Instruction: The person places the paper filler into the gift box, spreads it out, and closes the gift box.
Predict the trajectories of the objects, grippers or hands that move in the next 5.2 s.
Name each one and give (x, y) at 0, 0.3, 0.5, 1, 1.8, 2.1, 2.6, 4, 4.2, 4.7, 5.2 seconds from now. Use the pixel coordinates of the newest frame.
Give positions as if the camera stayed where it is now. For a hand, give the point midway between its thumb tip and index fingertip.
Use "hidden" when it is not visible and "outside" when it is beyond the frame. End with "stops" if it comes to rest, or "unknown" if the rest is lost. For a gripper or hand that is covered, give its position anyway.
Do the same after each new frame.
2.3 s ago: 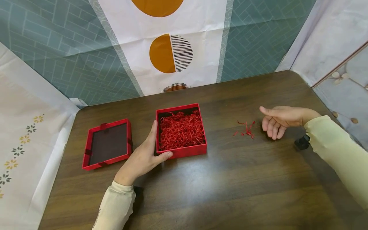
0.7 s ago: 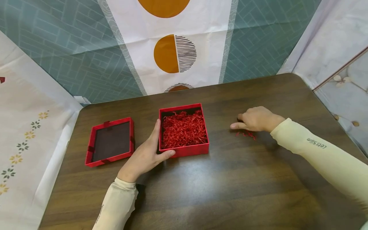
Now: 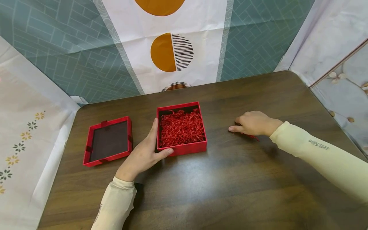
loose red paper shreds: (251, 135) (249, 134) (249, 133) (248, 132) (243, 131) (238, 135) hidden (248, 137) (248, 137) (250, 132) (250, 134)
right hand: (236, 131) (242, 131) (247, 129) (253, 133) (240, 134) (240, 136) (245, 126) (206, 110) (235, 110) (247, 120) (248, 127)

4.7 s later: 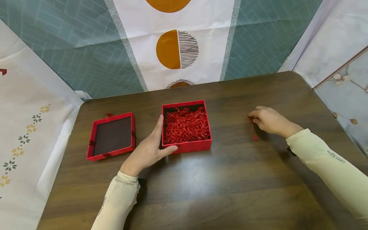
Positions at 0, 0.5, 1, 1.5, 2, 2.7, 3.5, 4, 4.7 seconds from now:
loose red paper shreds: (254, 131) (254, 133) (254, 136) (253, 140) hidden hidden hidden hidden hidden
right hand: (251, 119) (252, 126) (251, 135) (253, 139) (248, 131) (222, 100) (193, 104) (182, 112) (123, 137)

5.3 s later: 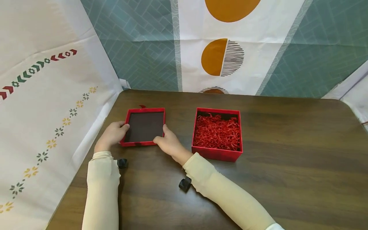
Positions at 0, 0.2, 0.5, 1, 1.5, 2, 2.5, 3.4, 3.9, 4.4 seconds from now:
left hand: (126, 124) (126, 125) (125, 117) (139, 105) (145, 100) (147, 103) (145, 110) stops
right hand: (158, 131) (160, 130) (163, 131) (157, 138) (156, 143) (157, 144) (159, 141) stops

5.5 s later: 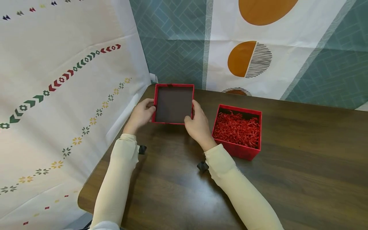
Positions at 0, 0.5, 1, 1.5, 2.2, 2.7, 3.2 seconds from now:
red gift box lid with ribbon bow: (174, 104) (186, 89) (202, 86) (225, 93) (244, 114) (244, 123) hidden
left hand: (154, 103) (161, 94) (168, 89) (190, 95) (213, 120) (214, 129) unknown
right hand: (189, 107) (205, 97) (235, 91) (255, 106) (265, 134) (264, 142) unknown

